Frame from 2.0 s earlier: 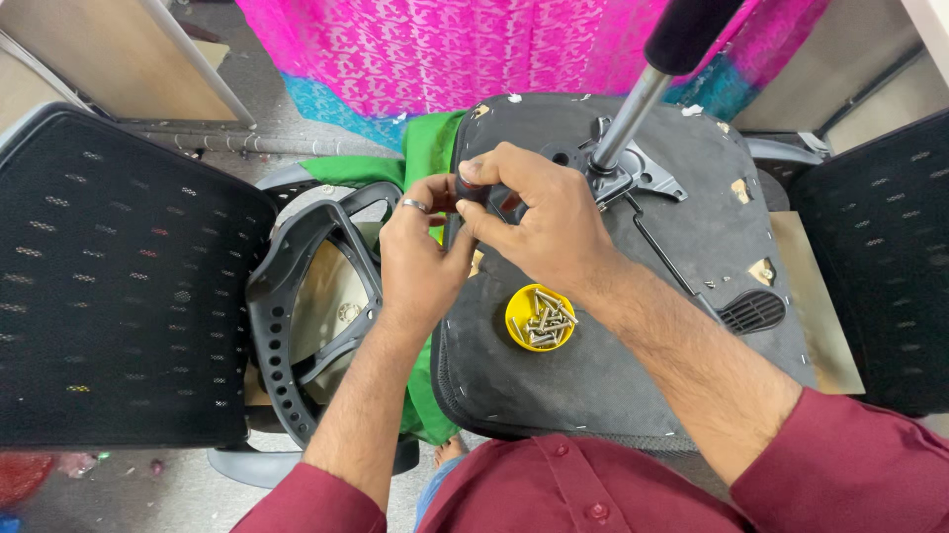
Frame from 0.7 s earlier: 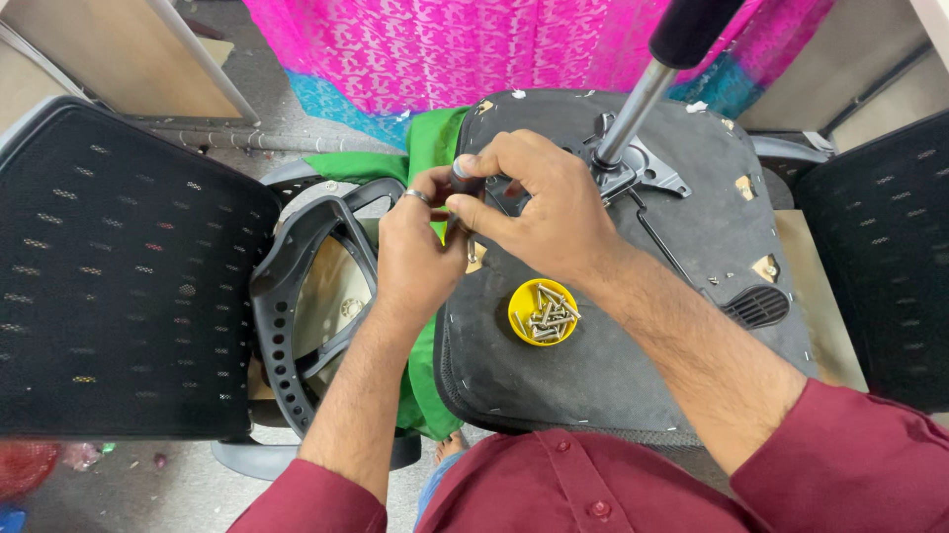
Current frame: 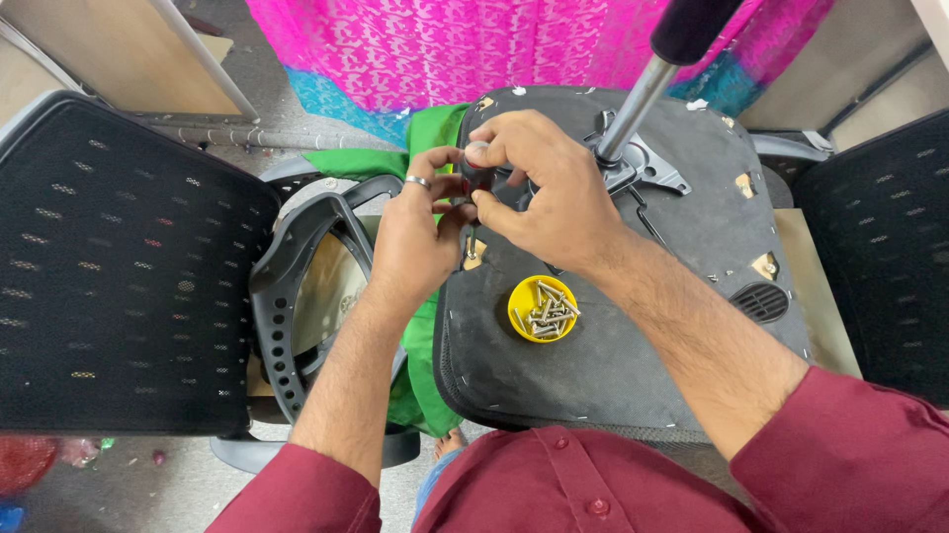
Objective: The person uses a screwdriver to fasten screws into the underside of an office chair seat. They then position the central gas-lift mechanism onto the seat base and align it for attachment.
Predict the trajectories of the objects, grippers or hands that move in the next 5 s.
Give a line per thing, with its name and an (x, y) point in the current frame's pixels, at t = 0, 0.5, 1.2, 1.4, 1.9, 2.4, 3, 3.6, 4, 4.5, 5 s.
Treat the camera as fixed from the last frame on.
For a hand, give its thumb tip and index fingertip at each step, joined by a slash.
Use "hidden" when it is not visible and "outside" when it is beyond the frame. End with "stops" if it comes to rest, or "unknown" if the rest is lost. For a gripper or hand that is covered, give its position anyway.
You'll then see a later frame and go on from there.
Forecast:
left hand: (456, 220)/(456, 164) (482, 212)/(456, 167) (476, 210)/(469, 170) (483, 206)/(468, 167) (483, 202)/(466, 174) (479, 202)/(461, 164) (465, 218)/(460, 156) (479, 218)/(461, 171) (464, 211)/(468, 181) (471, 219)/(455, 166) (478, 217)/(462, 188)

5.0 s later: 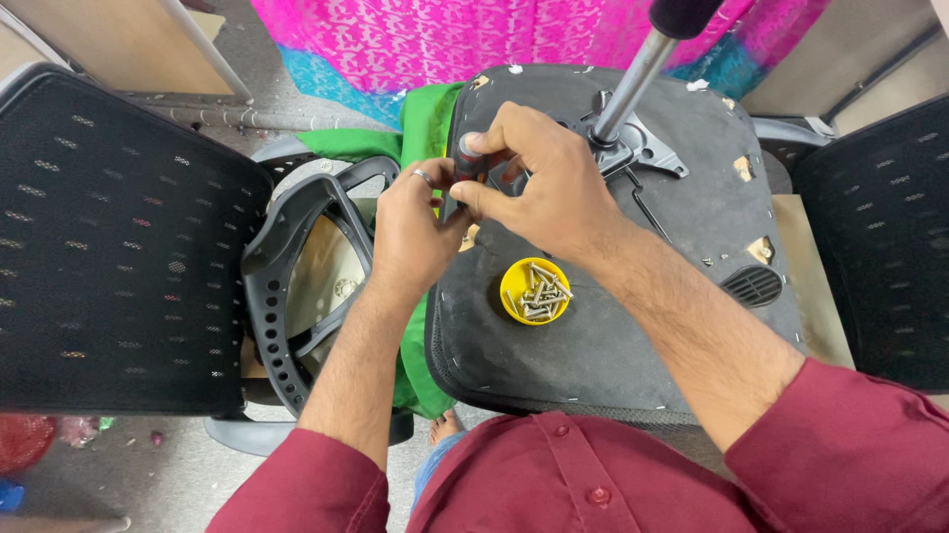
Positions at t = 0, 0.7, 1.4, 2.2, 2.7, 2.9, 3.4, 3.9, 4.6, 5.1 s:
red and black screwdriver: (467, 167) (470, 161) (475, 155) (484, 151) (476, 150) (474, 153) (474, 158) (474, 160) (467, 165) (469, 167)
left hand: (475, 202)/(459, 172) (481, 208)/(457, 164) (484, 200)/(461, 166) (489, 196)/(464, 161) (486, 203)/(458, 151) (469, 196)/(465, 159) (474, 203)/(467, 160) (481, 211)/(464, 184) (471, 214)/(465, 177) (463, 222)/(468, 188)
right hand: (460, 190)/(483, 149) (473, 186)/(472, 125) (473, 181)/(482, 128) (469, 168)/(501, 134) (466, 167)/(486, 133) (463, 172)/(484, 133) (462, 176)/(480, 142) (460, 182)/(485, 143) (461, 182)/(473, 144) (462, 183)/(472, 148)

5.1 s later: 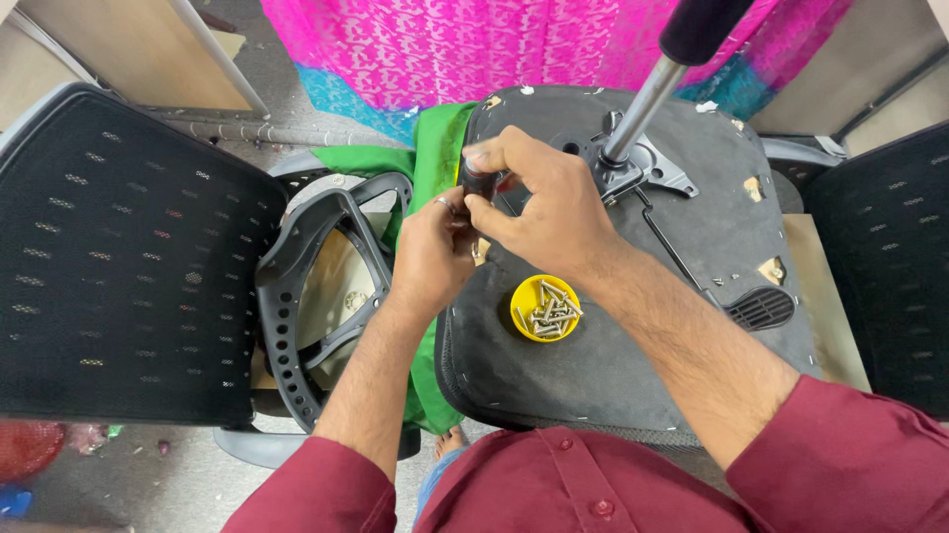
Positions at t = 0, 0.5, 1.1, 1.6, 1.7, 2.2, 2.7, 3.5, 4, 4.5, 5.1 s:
red and black screwdriver: (477, 182) (481, 183) (481, 182) (475, 188) (475, 189) (483, 187) (482, 194) (487, 194) (548, 165) (663, 182) (656, 196)
left hand: (469, 235)/(475, 202) (478, 229)/(480, 203) (474, 234)/(475, 184) (479, 230)/(475, 203) (473, 234)/(477, 202) (482, 263)/(472, 244) (479, 262)/(470, 251) (480, 260)/(470, 250) (479, 260)/(473, 254) (482, 255)/(472, 251) (541, 281)/(538, 269)
right hand: (471, 198)/(482, 165) (475, 200)/(486, 163) (472, 201)/(494, 168) (471, 204)/(482, 167) (473, 207)/(488, 173) (478, 203)/(491, 161) (473, 216)/(485, 172) (470, 209)/(489, 168) (525, 173)/(576, 127) (650, 183)/(713, 163) (633, 201)/(693, 171)

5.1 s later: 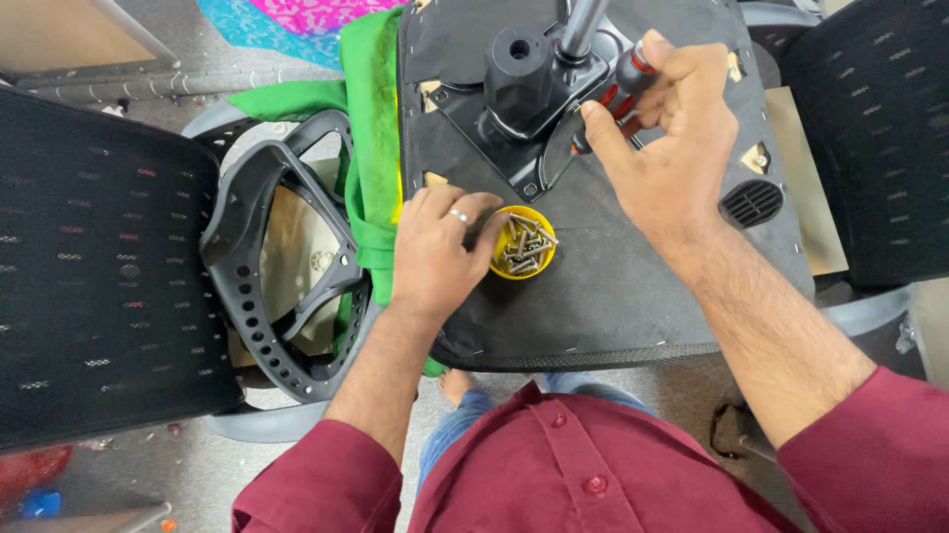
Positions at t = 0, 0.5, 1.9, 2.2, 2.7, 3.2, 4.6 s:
red and black screwdriver: (612, 101) (594, 116) (568, 52) (540, 66) (528, 63) (542, 41) (591, 46)
left hand: (500, 220)/(495, 207) (519, 226)/(507, 220) (450, 170)/(452, 159) (454, 179)/(457, 170) (455, 180)/(455, 171) (455, 176)/(452, 170) (462, 169)/(459, 162)
right hand: (588, 112)/(652, 62) (572, 123)/(625, 74) (556, 57)/outside (526, 84)/outside (501, 87)/outside (520, 55)/outside (544, 43)/outside

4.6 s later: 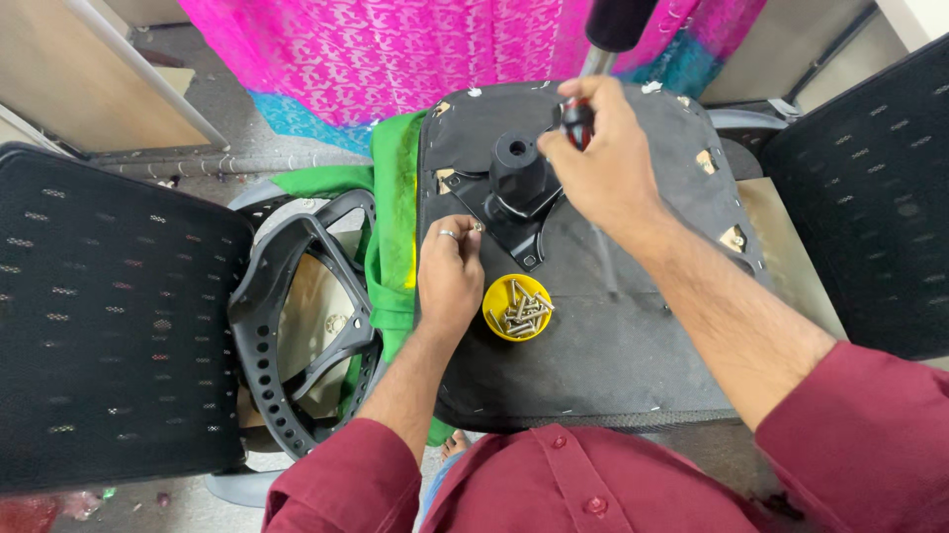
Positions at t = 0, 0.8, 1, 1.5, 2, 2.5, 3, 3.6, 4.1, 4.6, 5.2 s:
red and black screwdriver: (580, 136) (641, 204) (658, 223) (695, 265) (580, 159) (484, 179) (494, 188) (470, 146) (418, 85) (397, 77) (393, 80)
gas-lift mechanism with mounting plate: (543, 155) (572, 138) (583, 157) (602, 174) (569, 150) stops
silver screw: (477, 227) (476, 236) (473, 236) (471, 233) (430, 187) (433, 183) (432, 173) stops
left hand: (473, 232)/(471, 226) (470, 241)/(469, 233) (468, 240)/(467, 233) (472, 238)/(465, 233) (437, 193)/(429, 190) (437, 188)/(430, 187) (433, 176)/(428, 172) stops
right hand: (543, 134)/(567, 86) (517, 199)/(523, 134) (543, 209)/(547, 141) (584, 225)/(579, 158) (565, 133)/(561, 79) (467, 176)/(491, 130) (479, 207)/(510, 141) (462, 157)/(484, 74) (417, 99)/(441, 38) (411, 91)/(409, 28) (397, 94)/(399, 27)

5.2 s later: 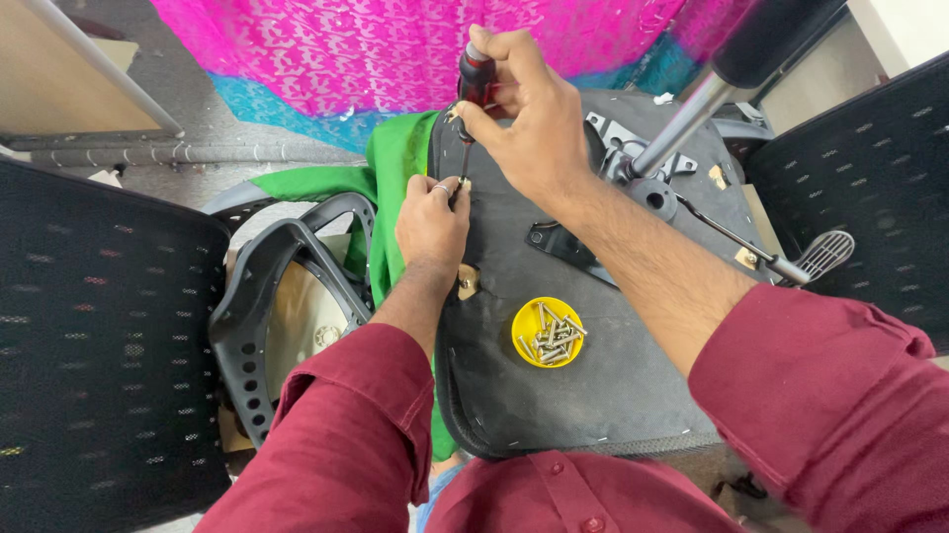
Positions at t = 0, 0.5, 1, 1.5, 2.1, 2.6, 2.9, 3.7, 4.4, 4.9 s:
right hand: (459, 103)/(475, 32) (459, 104)/(480, 49) (461, 101)/(483, 46) (460, 106)/(485, 52) (473, 99)/(505, 57) (465, 98)/(495, 51) (464, 97)/(494, 57) (459, 98)/(493, 55) (462, 100)/(498, 60) (465, 105)/(496, 63)

